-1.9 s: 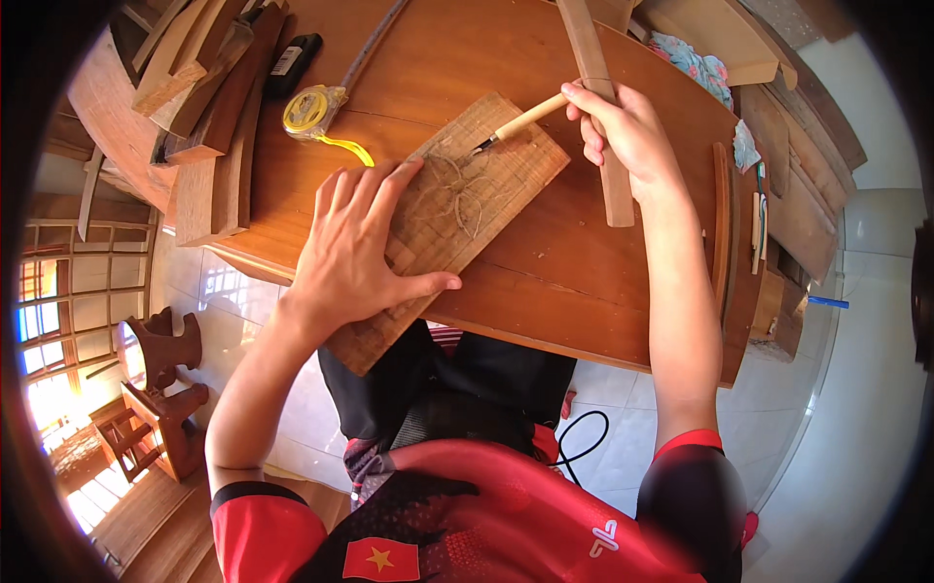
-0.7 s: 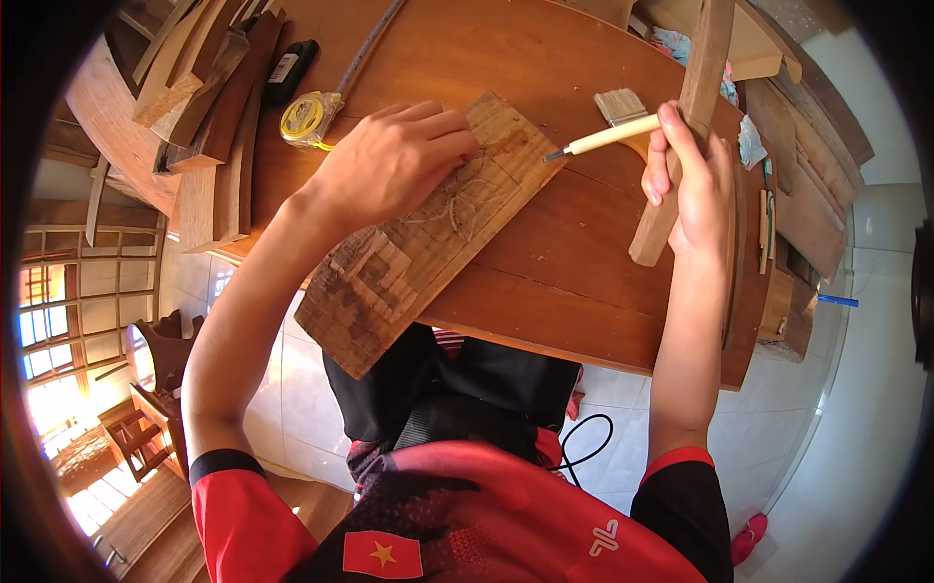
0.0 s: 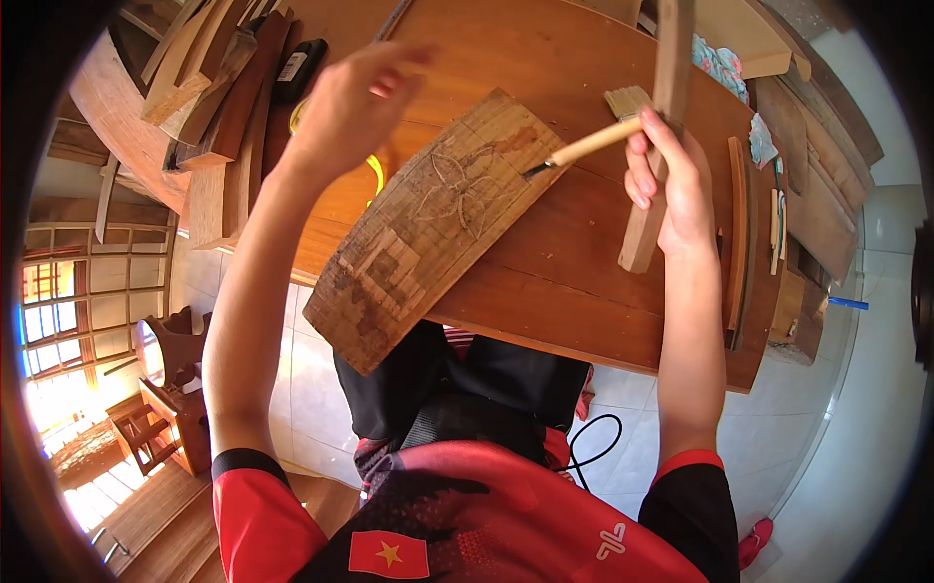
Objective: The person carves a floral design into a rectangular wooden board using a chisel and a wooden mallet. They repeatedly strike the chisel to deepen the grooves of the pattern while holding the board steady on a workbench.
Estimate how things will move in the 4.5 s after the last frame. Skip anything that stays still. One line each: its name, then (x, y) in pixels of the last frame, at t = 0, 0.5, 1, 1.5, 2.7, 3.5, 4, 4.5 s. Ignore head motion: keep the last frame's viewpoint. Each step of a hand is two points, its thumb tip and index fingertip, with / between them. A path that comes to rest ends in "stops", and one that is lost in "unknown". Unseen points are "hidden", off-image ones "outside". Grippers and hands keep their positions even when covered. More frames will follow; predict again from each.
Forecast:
chisel with pale wooden handle: (587, 146) (533, 112) (529, 107) (522, 106) (518, 110) (503, 109) (494, 110) (480, 113)
long wooden stick mallet: (663, 131) (609, 105) (607, 108) (599, 112) (648, 142) (658, 131) (665, 124) (668, 124)
left hand: (414, 78)/(433, 54) (517, 121)/(512, 110) (516, 124)/(509, 116) (517, 119)/(508, 110) (516, 122)/(504, 117) (503, 115)/(486, 107) (495, 111)/(481, 103) (481, 113)/(461, 113)
right hand: (646, 103)/(639, 139) (576, 72)/(577, 93) (568, 68)/(570, 83) (559, 66)/(562, 85) (651, 128)/(643, 148) (631, 104)/(620, 111) (622, 91)/(613, 93) (623, 91)/(614, 90)

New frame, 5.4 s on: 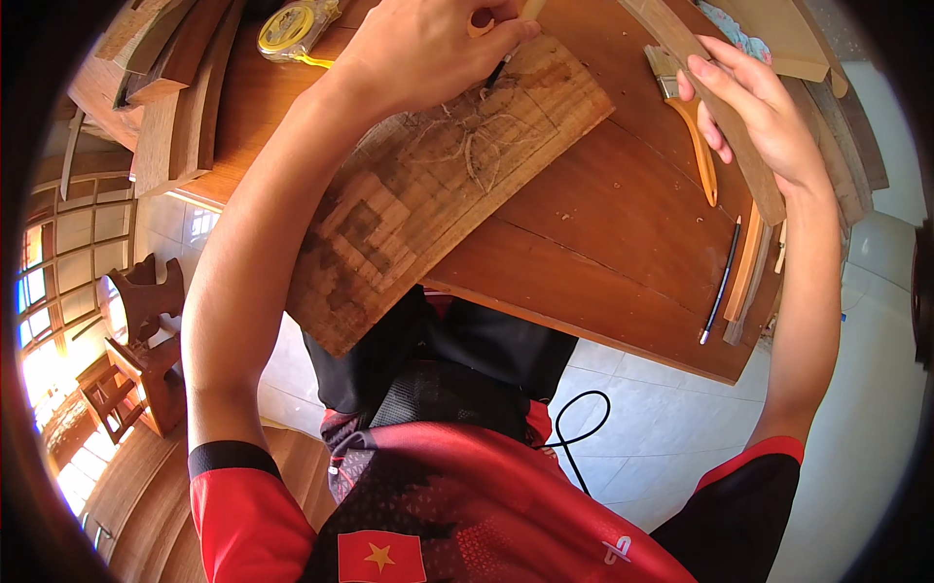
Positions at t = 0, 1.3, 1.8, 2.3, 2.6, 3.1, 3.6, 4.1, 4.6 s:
chisel with pale wooden handle: (522, 22) (521, 31) (502, 32) (506, 22) (482, 16) (489, 17) (498, 25) stops
long wooden stick mallet: (715, 87) (701, 99) (705, 92) (712, 83) (680, 65) (683, 73) (698, 72) (703, 78) (709, 75)
left hand: (527, 23)/(499, 22) (515, 34)/(491, 29) (504, 37)/(482, 32) (503, 30)/(478, 32) (489, 31)/(472, 21) (493, 31)/(479, 22) (497, 29)/(482, 27) stops
right hand: (694, 56)/(679, 41) (688, 72)/(673, 89) (681, 68)/(663, 80) (697, 42)/(663, 38) (657, 19)/(626, 24) (662, 43)/(633, 42) (676, 38)/(651, 37) (679, 45)/(659, 54) (678, 33)/(661, 43)

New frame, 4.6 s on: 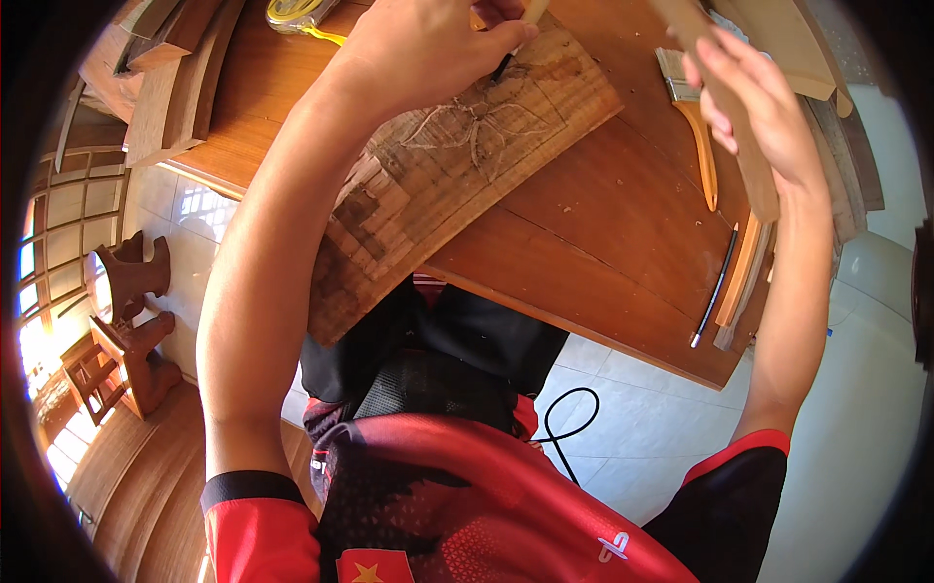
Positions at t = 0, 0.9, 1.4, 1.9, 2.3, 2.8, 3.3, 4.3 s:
chisel with pale wooden handle: (530, 17) (525, 22) (527, 28) (524, 31) (519, 32) (517, 30) (521, 31) (513, 38)
long wooden stick mallet: (727, 85) (725, 94) (730, 100) (735, 103) (736, 90) (749, 76) stops
left hand: (527, 24)/(504, 18) (522, 28)/(501, 22) (533, 34)/(505, 27) (527, 38)/(504, 29) (527, 37)/(506, 29) (520, 43)/(495, 34) (532, 43)/(503, 32) (527, 43)/(485, 44)
right hand: (702, 42)/(682, 49) (708, 58)/(691, 69) (711, 71)/(692, 88) (713, 62)/(691, 53) (712, 37)/(692, 32) (722, 41)/(696, 32) (727, 43)/(699, 41) (700, 20)/(705, 46)

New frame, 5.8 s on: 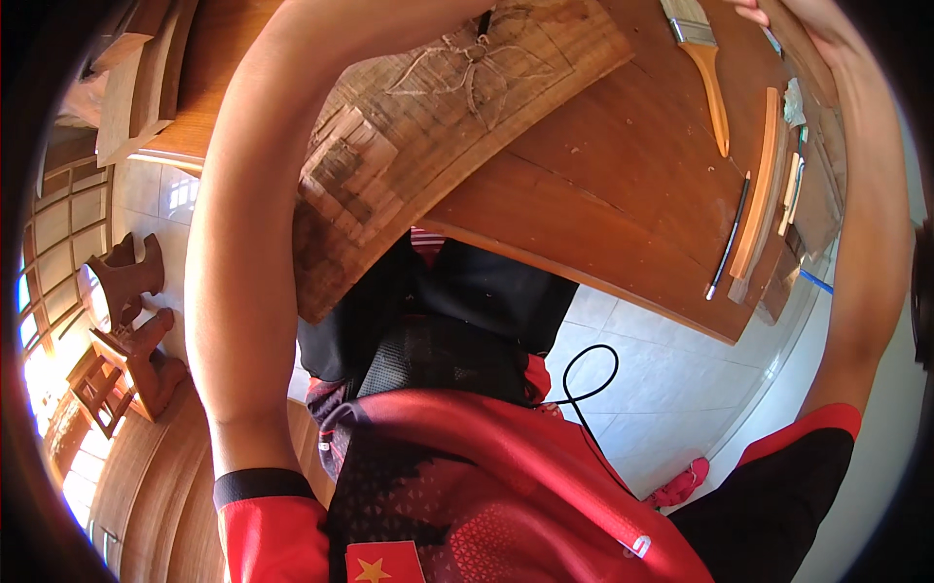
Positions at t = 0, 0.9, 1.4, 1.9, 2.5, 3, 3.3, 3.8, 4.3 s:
carved rectangular wooden board: (428, 128) (428, 128) (428, 128) (428, 128) (426, 108) (483, 102) stops
chisel with pale wooden handle: (486, 17) outside outside outside outside outside outside outside outside
long wooden stick mallet: (795, 38) outside (464, 9) outside (631, 49) outside outside hidden hidden
left hand: outside outside outside outside (328, 11)/(338, 29) outside outside outside outside
right hand: outside (482, 52)/outside (484, 64)/(517, 32) outside/(653, 0) (610, 70)/(587, 56) outside/(638, 17) outside unknown

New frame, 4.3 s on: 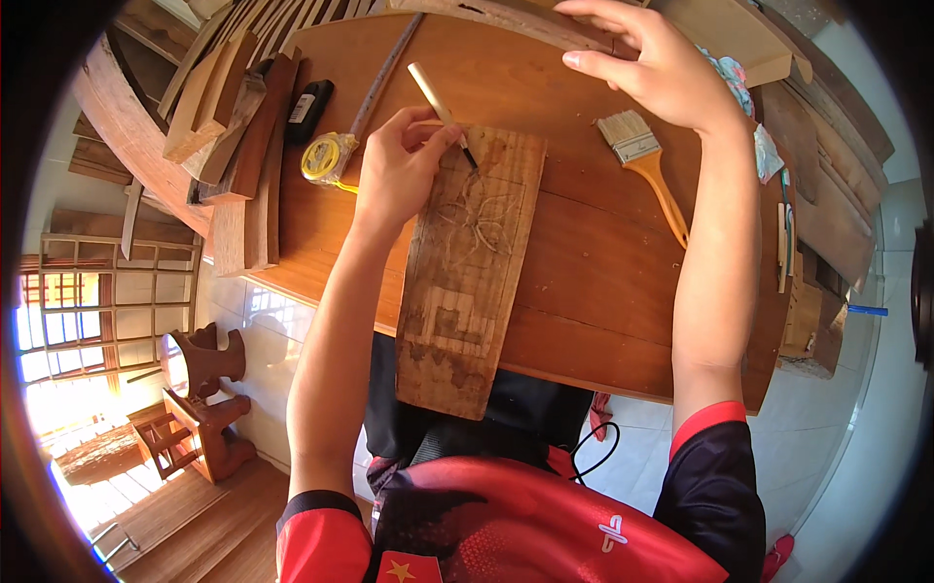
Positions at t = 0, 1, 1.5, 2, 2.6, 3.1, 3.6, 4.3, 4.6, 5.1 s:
chisel with pale wooden handle: (444, 117) (448, 118) (468, 110) (470, 114) (465, 117) (463, 120) (461, 119) (460, 126) (467, 125) (472, 130)
left hand: (455, 130)/(443, 118) (462, 132)/(443, 119) (473, 128)/(462, 113) (474, 128)/(464, 116) (474, 128)/(462, 113) (471, 130)/(456, 113) (469, 129)/(450, 113) (470, 139)/(453, 128) (475, 140)/(457, 132) (476, 144)/(459, 131)
right hand: (569, 53)/(565, 8) (522, 30)/(528, 10) (532, 26)/(543, 11) (527, 30)/(537, 17) (525, 33)/(543, 21) (525, 36)/(537, 22) (519, 34)/(520, 12) (514, 39)/(519, 25) (522, 45)/(532, 30) (526, 44)/(536, 33)

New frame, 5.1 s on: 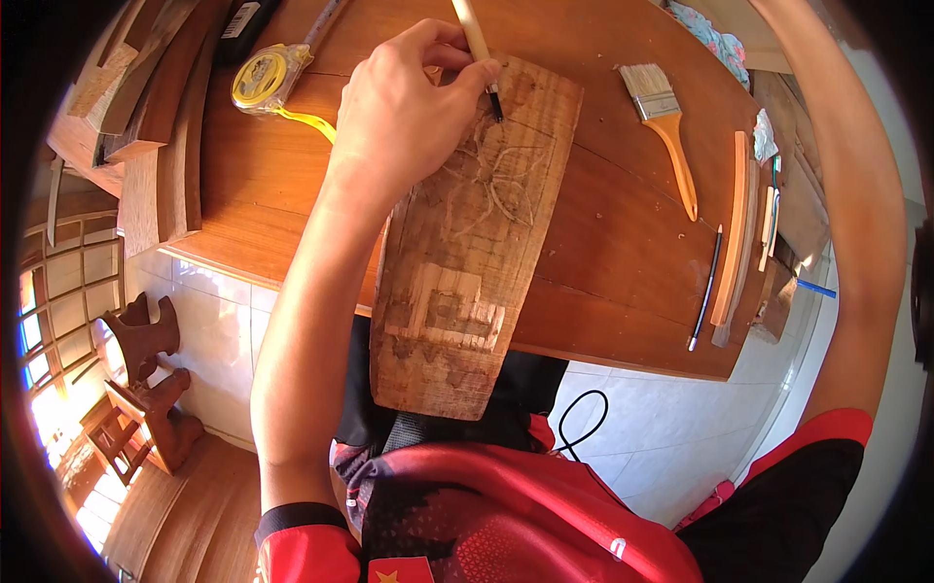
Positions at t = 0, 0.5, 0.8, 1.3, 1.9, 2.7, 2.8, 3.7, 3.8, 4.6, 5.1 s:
chisel with pale wooden handle: (477, 47) (482, 49) (489, 51) (486, 51) (502, 59) (515, 66) (515, 66) (525, 78) (530, 77) (532, 80) (532, 87)
long wooden stick mallet: hidden hidden hidden hidden outside (674, 18) (651, 28) (684, 86) (680, 99) (683, 115) (703, 116)
left hand: (484, 64)/(456, 47) (486, 69)/(461, 49) (491, 71)/(466, 47) (496, 78)/(477, 60) (499, 80)/(475, 64) (512, 90)/(490, 74) (512, 92)/(490, 76) (520, 96)/(496, 93) (527, 95)/(499, 94) (521, 96)/(484, 90) (519, 103)/(488, 92)
right hand: outside outside outside outside (631, 4)/outside (640, 34)/(626, 7) (638, 42)/(627, 20) (636, 78)/(639, 83) (637, 93)/(636, 96) (656, 111)/(667, 125) (656, 98)/(672, 118)

